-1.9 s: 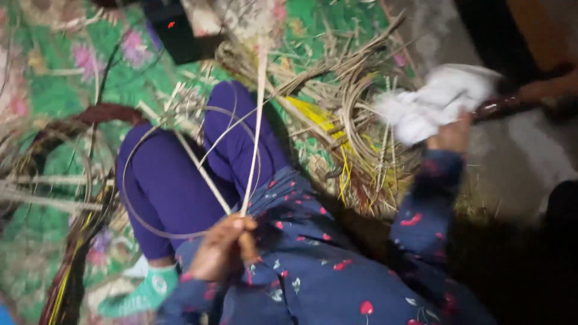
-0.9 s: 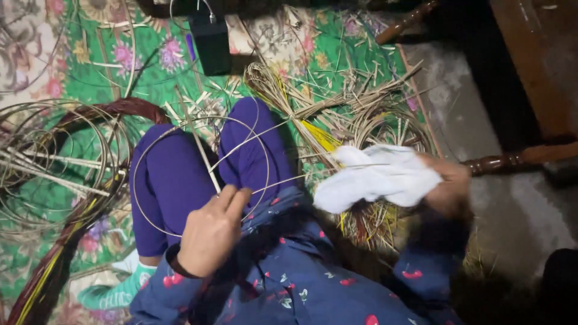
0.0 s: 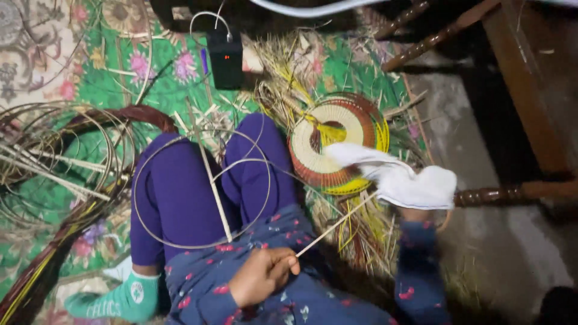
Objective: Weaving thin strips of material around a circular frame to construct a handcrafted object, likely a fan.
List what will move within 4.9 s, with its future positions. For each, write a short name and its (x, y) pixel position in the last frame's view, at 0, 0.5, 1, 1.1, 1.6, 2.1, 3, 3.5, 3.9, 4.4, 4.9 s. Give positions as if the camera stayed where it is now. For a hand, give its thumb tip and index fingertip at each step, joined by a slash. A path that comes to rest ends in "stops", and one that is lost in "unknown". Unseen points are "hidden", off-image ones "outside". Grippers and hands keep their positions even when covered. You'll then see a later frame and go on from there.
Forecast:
white cloth: (402, 181) (364, 211) (296, 215) stops
cane hoop frame with central stick: (208, 183) (208, 183) (208, 183) (208, 183) (181, 183) (176, 186) (204, 188) (208, 187) (220, 187) stops
pale flat binding strip: (334, 226) (268, 162) (280, 213) (283, 209) (255, 208) (241, 222) (242, 174) (238, 164) (243, 166) (248, 167) (254, 170)
thin brown cane rib: hidden hidden hidden hidden hidden hidden hidden hidden (212, 244) (243, 234) (272, 225)
left hand: (293, 261)/(294, 277) (308, 193)/(311, 195) (247, 229)/(243, 232) (237, 231)/(237, 226) (194, 190)/(191, 182) (176, 192)/(172, 170) (204, 188)/(208, 190) (200, 187)/(205, 187) (210, 188)/(215, 190) (217, 187)/(221, 188) (220, 189)/(223, 189)
right hand: (372, 218)/(374, 196) (355, 224)/(357, 197) (332, 192)/(325, 191) (337, 178)/(336, 172) (320, 175)/(343, 149) (301, 181)/(313, 157) (264, 243)/(261, 238) (242, 229)/(243, 227) (246, 235)/(239, 238) (278, 205)/(276, 203) (244, 249)/(249, 235)

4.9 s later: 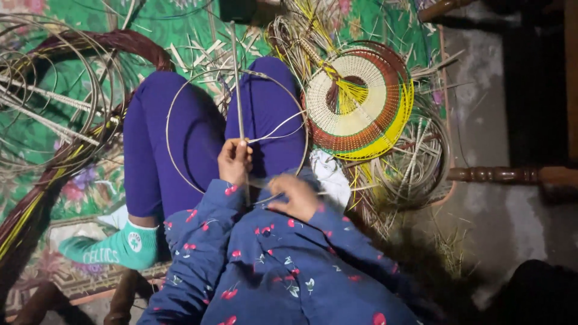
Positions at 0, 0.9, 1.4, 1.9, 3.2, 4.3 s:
pale flat binding strip: (282, 125) (276, 122) (288, 125) (283, 120) (291, 108) (296, 107)
thin brown cane rib: (298, 188) hidden hidden (295, 88) (228, 132) (235, 134)
right hand: (268, 209)/(273, 195) (273, 194)/(268, 194) (291, 195)/(275, 194) (323, 111)/(322, 93) (276, 130)/(263, 131) (265, 133)/(262, 125)

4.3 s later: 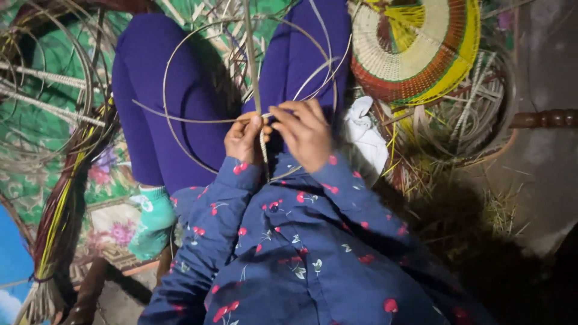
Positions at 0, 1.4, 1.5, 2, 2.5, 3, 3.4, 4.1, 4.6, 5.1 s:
cane hoop frame with central stick: (255, 107) (243, 113) (247, 107) (249, 112) (267, 122) (254, 125) (242, 122) (242, 117) (241, 118) (224, 114)
pale flat binding strip: (312, 79) (316, 93) (314, 108) (266, 131) (267, 131) (315, 106) (278, 94) (273, 126) (241, 169) (303, 113)
thin brown cane rib: (244, 119) (243, 126) (246, 123) (241, 129) (250, 146) (240, 146) (236, 134) (236, 136) (236, 132) (224, 125)
left hand: (255, 119)/(255, 115) (239, 125)/(241, 122) (246, 124)/(246, 120) (248, 129)/(246, 125) (277, 148)/(272, 151) (256, 145)/(256, 144) (248, 136)/(246, 132) (241, 134)/(241, 128) (238, 128)/(238, 131) (220, 126)/(222, 127)
right hand: (276, 120)/(270, 111) (533, 49)/(553, 35) (403, 72)/(430, 84) (265, 134)/(261, 131) (262, 117)/(261, 117) (239, 121)/(238, 103) (261, 155)/(257, 141) (295, 128)/(286, 130) (265, 217)/(265, 221) (462, 94)/(464, 85)

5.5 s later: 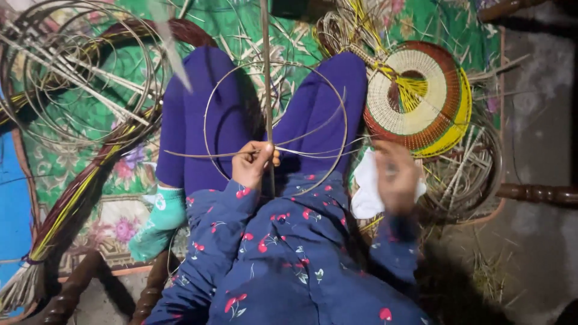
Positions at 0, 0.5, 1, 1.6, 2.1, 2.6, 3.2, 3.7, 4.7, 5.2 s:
cane hoop frame with central stick: (271, 135) (275, 139) (274, 140) (277, 137) (275, 127) (261, 135) (274, 138) (281, 142) (278, 128) (272, 122)
pale flat binding strip: (321, 154) (292, 156) (284, 155) (323, 124) (235, 130) (330, 146) (341, 141) (349, 127) (341, 132) (272, 214)
thin brown cane rib: (266, 148) (265, 154) (266, 153) (265, 151) (241, 152) (256, 143) (266, 153) (272, 164) (273, 137) (265, 131)
left hand: (272, 147)/(271, 147) (281, 153)/(279, 150) (271, 152)/(275, 148) (277, 158)/(274, 152) (265, 155)/(264, 155) (249, 140)/(251, 142) (273, 153)/(272, 153) (287, 174)/(287, 166) (266, 162)/(263, 182) (245, 213)/(259, 225)
right hand: (373, 152)/(374, 145) (283, 163)/(284, 154) (285, 159)/(284, 157) (263, 130)/(259, 114) (255, 152)/(254, 150) (432, 154)/(426, 154) (273, 162)/(280, 156) (297, 151)/(300, 152) (276, 146)/(279, 138) (266, 131)/(270, 129)

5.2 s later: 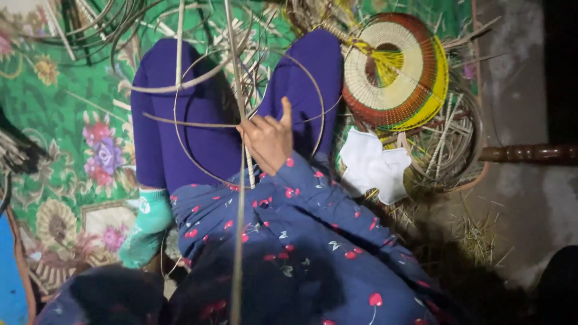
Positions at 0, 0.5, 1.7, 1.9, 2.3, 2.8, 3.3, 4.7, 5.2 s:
cane hoop frame with central stick: (246, 116) (246, 115) (254, 125) (260, 123) (261, 130) (251, 122) (255, 120) (255, 125) (248, 125)
pale flat binding strip: (240, 212) (280, 211) (297, 69) (248, 88) (270, 65) (278, 64) (207, 166) (305, 84) (282, 107)
thin brown cane rib: (239, 125) (237, 131) (240, 139) (247, 138) (248, 148) (239, 136) (247, 129) (245, 139) (239, 140)
left hand: (210, 215)/(228, 225) (235, 128)/(236, 125) (252, 145)/(247, 135) (258, 145)/(255, 139) (263, 152)/(265, 140) (253, 142)/(253, 139) (195, 201)/(191, 189) (259, 141)/(259, 138) (250, 140)/(253, 138)
right hand: (240, 125)/(245, 123) (252, 123)/(253, 124) (268, 129)/(264, 125) (253, 118)/(253, 117) (247, 136)/(247, 132) (260, 133)/(259, 117) (252, 139)/(252, 130) (270, 132)/(264, 124) (269, 135)/(274, 130)

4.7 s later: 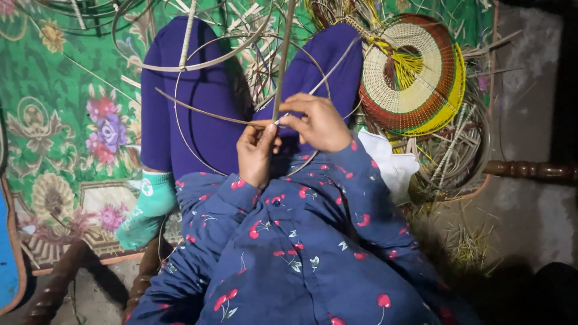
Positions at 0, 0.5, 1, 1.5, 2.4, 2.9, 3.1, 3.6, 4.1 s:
pale flat binding strip: (330, 72) (304, 94) (312, 105) (309, 93) (291, 85) (308, 64) (309, 57) (311, 63) (326, 47)
left hand: (272, 127)/(272, 124) (263, 126)/(266, 123) (273, 133)/(276, 130) (272, 124)/(274, 129) (263, 120)/(265, 124) (268, 122)/(269, 126) (269, 122)/(269, 124) stops
right hand: (286, 120)/(281, 110) (286, 123)/(292, 117) (276, 131)/(277, 133) (278, 126)/(283, 134) (278, 112)/(282, 105) (272, 110)/(283, 103) (280, 115)/(284, 112) (280, 123)/(279, 118) (286, 121)/(284, 119)

